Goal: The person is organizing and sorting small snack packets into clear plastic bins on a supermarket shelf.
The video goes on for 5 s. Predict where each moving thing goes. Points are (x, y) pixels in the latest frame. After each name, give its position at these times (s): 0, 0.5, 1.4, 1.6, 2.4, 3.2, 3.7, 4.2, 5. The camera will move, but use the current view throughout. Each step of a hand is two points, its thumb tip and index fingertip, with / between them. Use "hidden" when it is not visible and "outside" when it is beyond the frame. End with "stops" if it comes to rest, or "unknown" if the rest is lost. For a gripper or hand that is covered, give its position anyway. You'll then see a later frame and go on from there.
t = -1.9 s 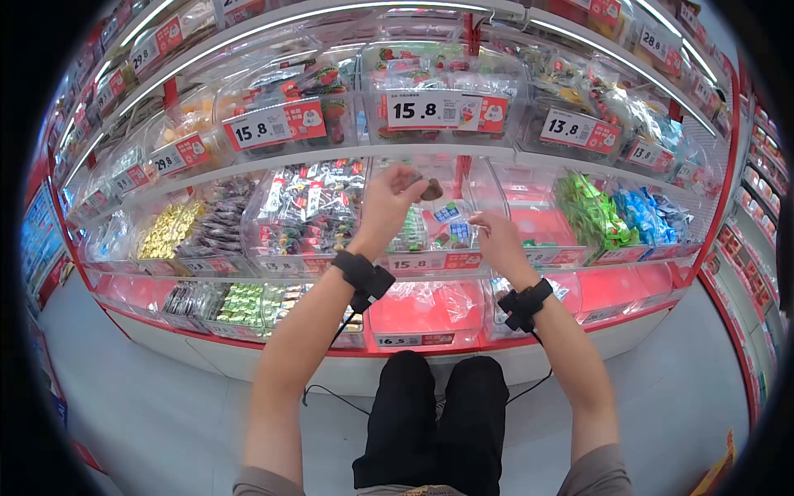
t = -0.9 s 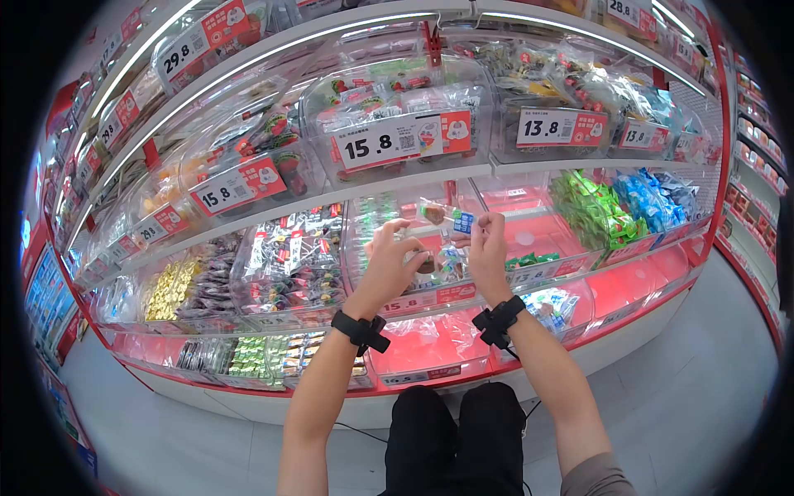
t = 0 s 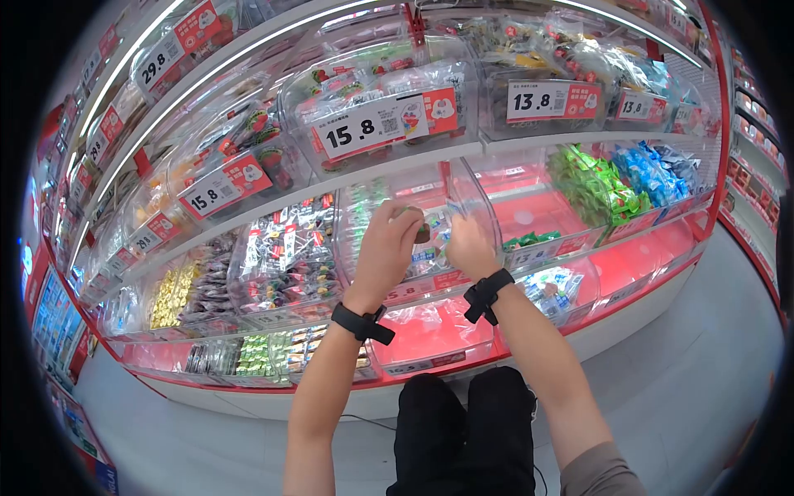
clear snack packet with brown sweet: (419, 232) (423, 237) (429, 260) stops
clear snack packet with blue label: (454, 213) (451, 203) (438, 241) (441, 246) (436, 248) hidden hidden hidden hidden
clear snack packet with blue label: hidden hidden (451, 212) (451, 212) (451, 212) (451, 212) (434, 214) (437, 209) (425, 230)
left hand: (418, 224)/(420, 220) (421, 226)/(419, 223) (428, 250)/(428, 242) (427, 254)/(427, 247) (424, 262)/(433, 249) (424, 262)/(429, 251) (424, 264)/(425, 251) (427, 262)/(425, 248) (424, 257)/(418, 239)
right hand: (442, 244)/(456, 227) (448, 217)/(452, 209) (443, 252)/(429, 239) (439, 257)/(427, 244) (437, 250)/(430, 244) (438, 259)/(433, 255) (429, 222)/(434, 215) (429, 207)/(433, 203) (427, 238)/(428, 232)

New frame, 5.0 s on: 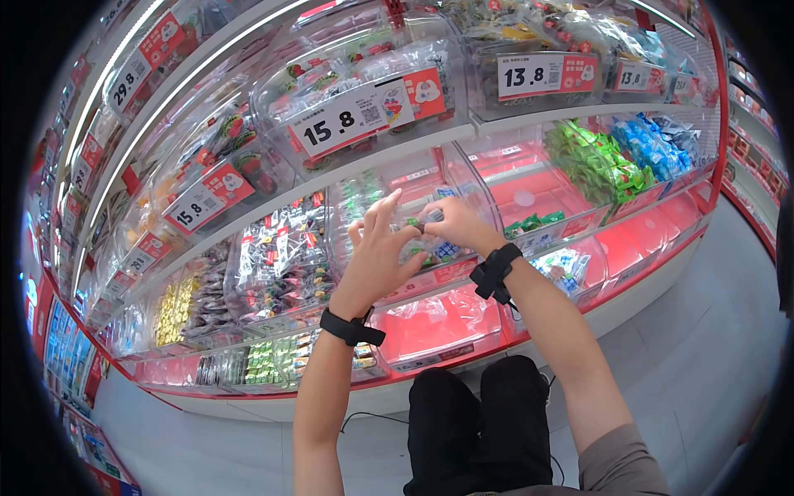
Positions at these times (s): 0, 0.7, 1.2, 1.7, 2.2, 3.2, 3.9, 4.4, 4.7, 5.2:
clear snack packet with blue label: hidden (441, 202) (423, 203) (405, 191) hidden hidden hidden hidden hidden hidden
clear snack packet with blue label: hidden hidden hidden hidden hidden (446, 206) (432, 196) (432, 205) (435, 202) (424, 226)
right hand: (424, 230)/(424, 224) (447, 175)/(431, 182) (438, 202)/(438, 186) (424, 199)/(417, 219) (420, 206)/(427, 210) (436, 247)/(433, 241) (433, 202)/(435, 202) (413, 222)/(419, 212) (431, 216)/(435, 205) (417, 226)/(422, 229)

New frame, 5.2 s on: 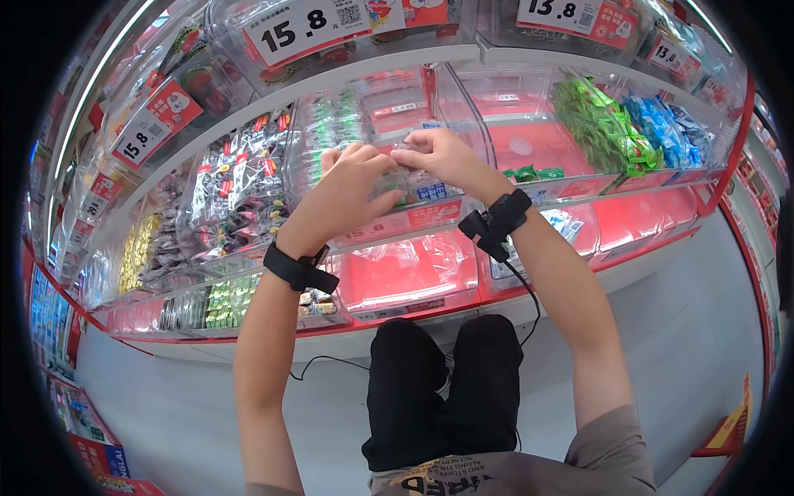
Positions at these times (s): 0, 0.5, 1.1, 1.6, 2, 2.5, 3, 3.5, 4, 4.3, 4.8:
clear snack packet with blue label: hidden hidden (423, 138) (422, 138) (409, 145) (405, 156) (404, 175) hidden hidden hidden hidden
clear snack packet with blue label: hidden hidden hidden hidden hidden hidden hidden (419, 162) (419, 146) (424, 121) (406, 141)
left hand: (393, 197)/(393, 170) (396, 193)/(392, 166) (394, 196)/(382, 173) (394, 204)/(389, 173) (394, 198)/(390, 166) (393, 205)/(393, 170) (397, 202)/(393, 164) (410, 197)/(400, 169) (405, 198)/(391, 162) stops
right hand: (395, 158)/(400, 162) (397, 145)/(393, 158) (418, 175)/(412, 161) (430, 129)/(426, 124) (432, 123)/(422, 122) (422, 150)/(418, 146) (419, 185)/(396, 173) (428, 187)/(432, 172) (430, 147)/(426, 127) (427, 135)/(428, 105) (409, 150)/(416, 133)

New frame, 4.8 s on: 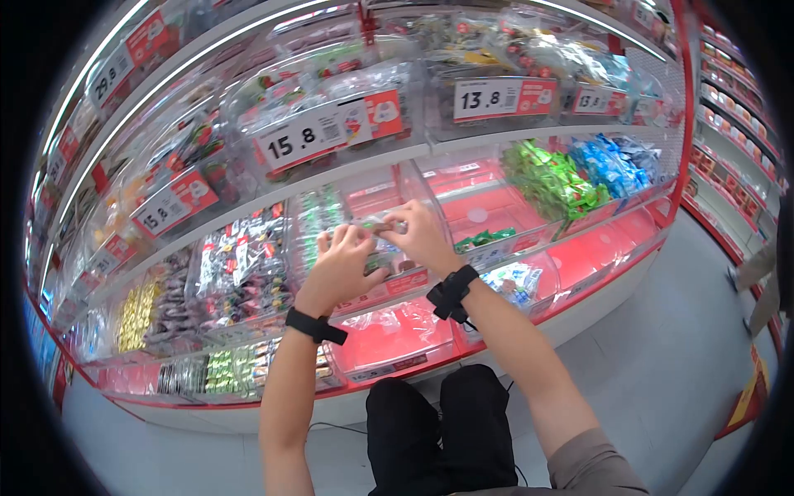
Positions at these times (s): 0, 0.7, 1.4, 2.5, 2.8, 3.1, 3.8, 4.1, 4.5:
clear snack packet with blue label: (380, 226) (377, 247) hidden hidden hidden hidden hidden hidden hidden
clear snack packet with blue label: hidden hidden hidden (390, 251) (390, 251) (392, 224) (380, 222) (375, 240) hidden
right hand: (382, 232)/(387, 218) (382, 252)/(371, 242) (390, 268)/(395, 251) (399, 265)/(406, 257) (402, 249)/(404, 245) (401, 223)/(391, 208) (381, 231)/(377, 223) (376, 245)/(368, 238) (392, 268)/(399, 254)

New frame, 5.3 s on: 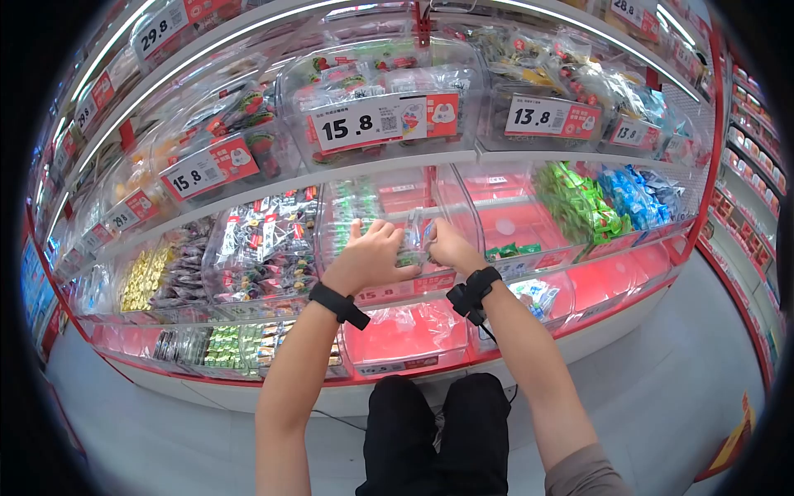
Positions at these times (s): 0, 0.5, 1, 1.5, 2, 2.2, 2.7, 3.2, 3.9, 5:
clear snack packet with blue label: (423, 233) (407, 205) (422, 214) (398, 221) (404, 224) hidden hidden hidden hidden hidden
left hand: (415, 270)/(398, 235) (415, 271)/(400, 236) (415, 272)/(400, 235) (414, 273)/(398, 232) (416, 263)/(402, 218) (415, 264)/(401, 228) (413, 264)/(398, 229) (416, 263)/(399, 228) (416, 266)/(402, 236) (391, 226)/(397, 227)
right hand: (430, 247)/(432, 237) (422, 231)/(418, 207) (423, 230)/(428, 222) (404, 228)/(403, 217) (412, 233)/(405, 231) (413, 222)/(411, 219) (422, 243)/(424, 232) (408, 228)/(408, 215) (398, 205)/(403, 199) (394, 219)/(395, 217)

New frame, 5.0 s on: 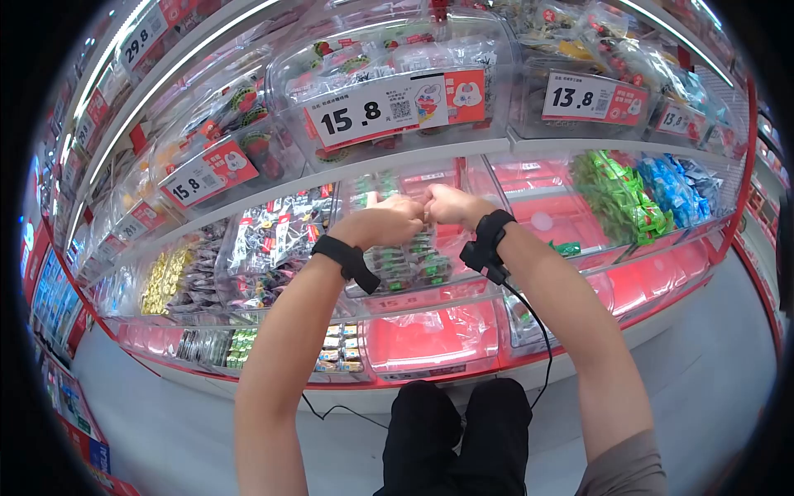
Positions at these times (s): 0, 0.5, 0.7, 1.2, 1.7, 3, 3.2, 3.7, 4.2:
left hand: (413, 226)/(421, 225) (411, 223)/(411, 227) (414, 224)/(413, 225) (421, 222)/(417, 213) (425, 219)/(422, 218) (424, 221)/(422, 220) (421, 222)/(416, 224) (430, 224)/(422, 222) (420, 220)/(417, 223)
right hand: (419, 216)/(419, 213) (427, 222)/(432, 222) (423, 207)/(421, 226) (425, 203)/(406, 226) (430, 204)/(412, 228) (433, 219)/(435, 253) (430, 225)/(432, 259) (432, 227)/(428, 258) (448, 259)/(435, 254)

